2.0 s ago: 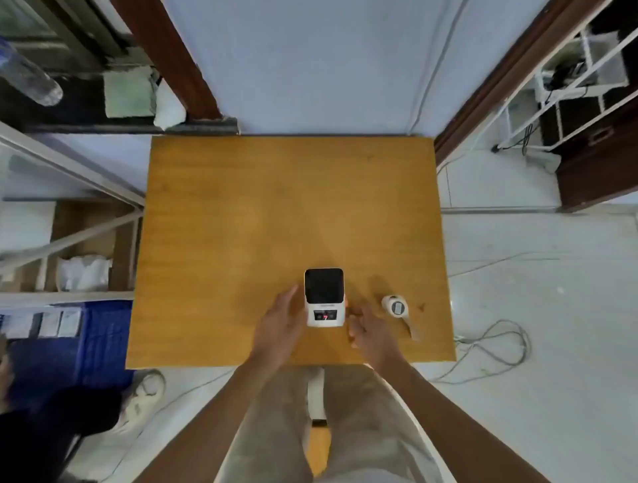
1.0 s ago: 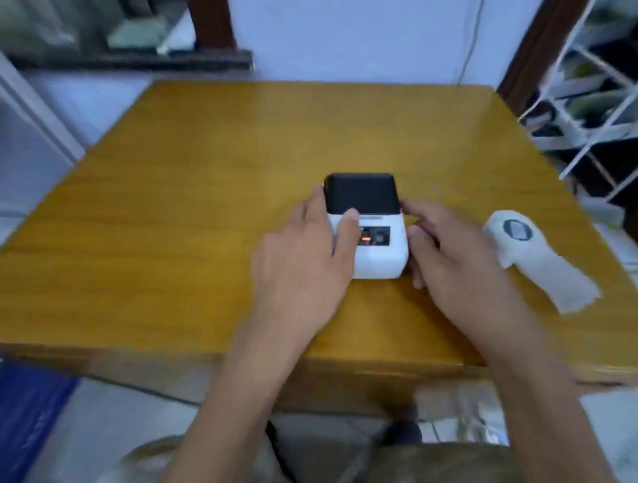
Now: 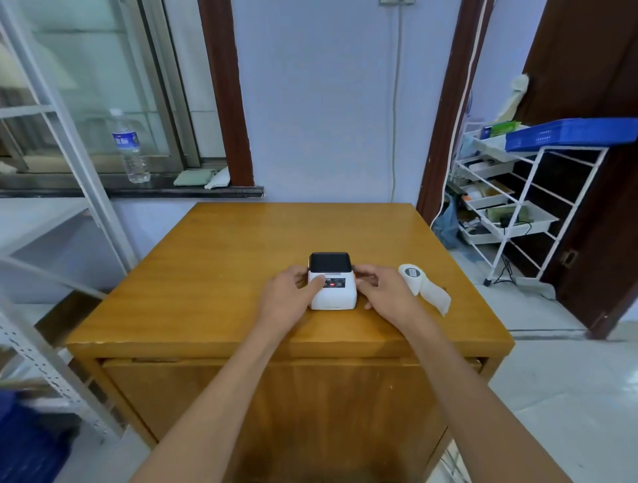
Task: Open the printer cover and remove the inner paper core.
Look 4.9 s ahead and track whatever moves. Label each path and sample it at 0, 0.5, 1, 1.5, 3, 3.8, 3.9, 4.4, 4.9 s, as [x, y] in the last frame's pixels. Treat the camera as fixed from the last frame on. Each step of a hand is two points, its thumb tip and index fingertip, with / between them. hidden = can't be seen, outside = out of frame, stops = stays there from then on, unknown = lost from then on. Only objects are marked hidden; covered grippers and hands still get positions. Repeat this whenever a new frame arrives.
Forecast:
small white paper core: hidden hidden hidden hidden hidden [348, 244] [360, 245] [382, 263] [379, 269]
left hand: [320, 275]/[310, 270] [323, 275]/[311, 269] [325, 276]/[309, 264] [325, 275]/[310, 269] [319, 273]/[324, 262] [320, 273]/[324, 264] [319, 274]/[323, 265] [321, 274]/[322, 268] [320, 274]/[326, 259]
right hand: [359, 278]/[351, 265] [365, 272]/[354, 264] [353, 255]/[354, 271] [352, 219]/[349, 275] [339, 273]/[338, 274] [351, 245]/[353, 244] [363, 246]/[369, 247] [382, 265]/[375, 256] [391, 256]/[413, 242]

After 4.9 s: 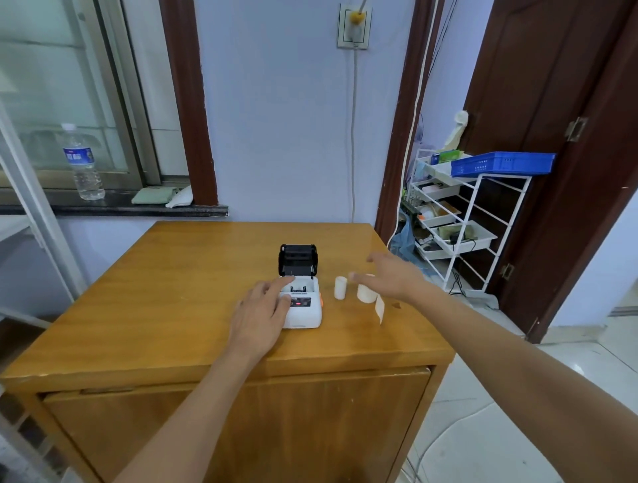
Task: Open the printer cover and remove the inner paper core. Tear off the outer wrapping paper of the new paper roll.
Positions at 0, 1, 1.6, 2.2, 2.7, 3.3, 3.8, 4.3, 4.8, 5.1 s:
white paper roll with loose end: [367, 293] [312, 282] [297, 278] [303, 274] [291, 296] [263, 287] [252, 284] [278, 267] [299, 298] [316, 293]
left hand: [283, 293]/[289, 278] [284, 291]/[292, 284] [285, 293]/[284, 286] [285, 294]/[289, 286] [267, 282]/[282, 294] [274, 285]/[259, 271] [261, 280]/[248, 283] [277, 263]/[281, 266] [306, 284]/[318, 264] [310, 284]/[317, 283]
right hand: [349, 274]/[369, 261] [312, 297]/[312, 285] [306, 284]/[313, 279] [304, 284]/[306, 268] [287, 308]/[292, 291] [317, 291]/[316, 294] [274, 314]/[278, 316] [282, 281]/[280, 253] [305, 314]/[300, 287] [296, 308]/[299, 286]

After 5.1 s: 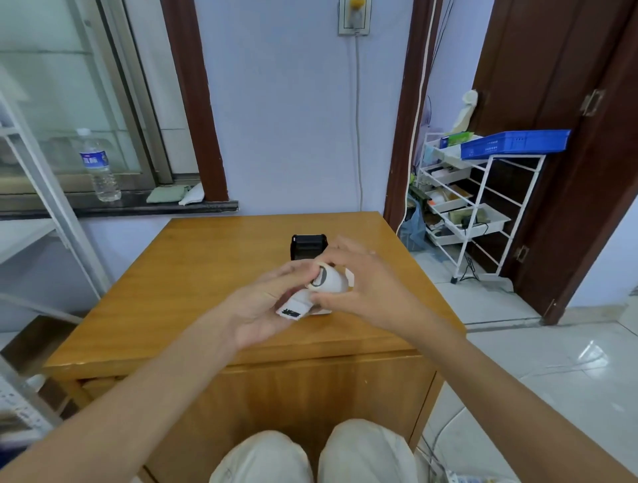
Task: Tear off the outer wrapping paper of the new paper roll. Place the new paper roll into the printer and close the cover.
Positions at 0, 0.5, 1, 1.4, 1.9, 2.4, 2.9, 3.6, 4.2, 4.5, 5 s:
white label printer with black cover: [308, 259] [308, 259] [308, 259] [308, 259] [308, 273] [306, 275] [307, 275] [304, 272] [306, 270] [307, 272] [309, 281]
white paper roll with loose end: [326, 279] [335, 283] [315, 285] [320, 260] [313, 260] [312, 268] [307, 271] [303, 268] [308, 272] [308, 272] hidden
left hand: [321, 271]/[327, 270] [334, 284]/[336, 285] [314, 275]/[322, 282] [299, 247]/[300, 248] [310, 304]/[305, 277] [314, 304]/[299, 279] [313, 303]/[293, 283] [313, 300]/[288, 264] [309, 302]/[300, 285] stops
right hand: [308, 294]/[310, 274] [321, 297]/[327, 272] [308, 332]/[310, 266] [324, 274]/[323, 251] [317, 268]/[313, 258] [314, 273]/[308, 263] [311, 272]/[309, 267] [306, 280]/[303, 278] [321, 268]/[313, 264] [313, 231]/[308, 235] [307, 266]/[306, 261]

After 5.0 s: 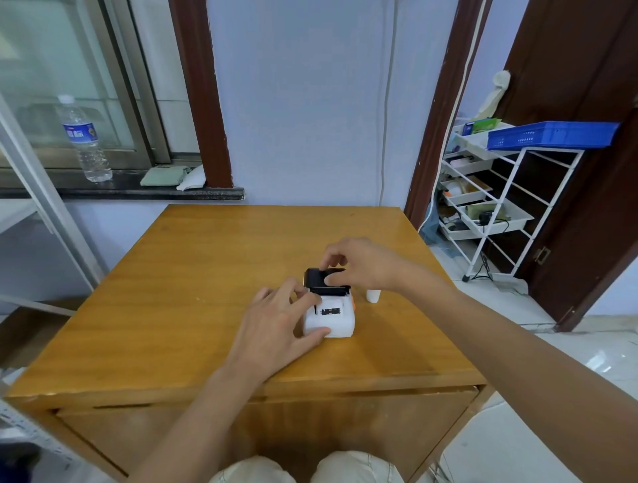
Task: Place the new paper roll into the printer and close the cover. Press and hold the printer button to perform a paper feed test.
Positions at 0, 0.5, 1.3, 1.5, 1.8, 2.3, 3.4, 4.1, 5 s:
left hand: [326, 330]/[315, 306] [326, 329]/[310, 305] [328, 327]/[303, 288] [328, 326]/[304, 287] [319, 306]/[297, 262] [318, 301]/[299, 266] stops
right hand: [326, 280]/[323, 273] [324, 291]/[324, 274] [318, 273]/[315, 251] [348, 291]/[353, 281] [341, 306]/[346, 279] [346, 299]/[344, 278] stops

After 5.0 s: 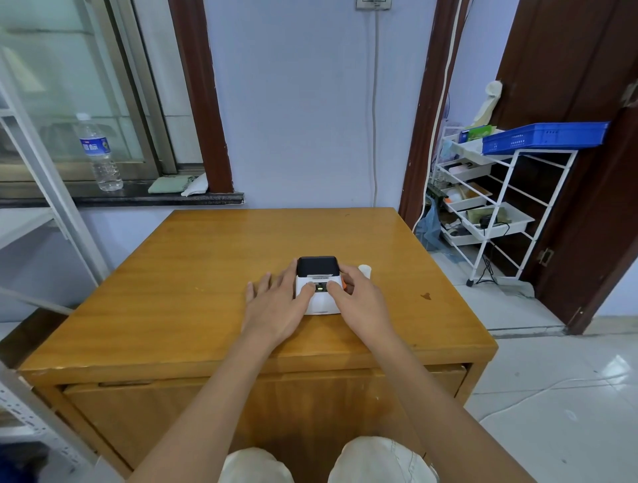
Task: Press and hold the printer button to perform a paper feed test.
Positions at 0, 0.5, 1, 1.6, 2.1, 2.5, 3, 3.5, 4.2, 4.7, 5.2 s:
left hand: [307, 281]/[293, 257] [307, 281]/[294, 261] [307, 282]/[295, 269] [307, 282]/[294, 270] [307, 282]/[295, 273] stops

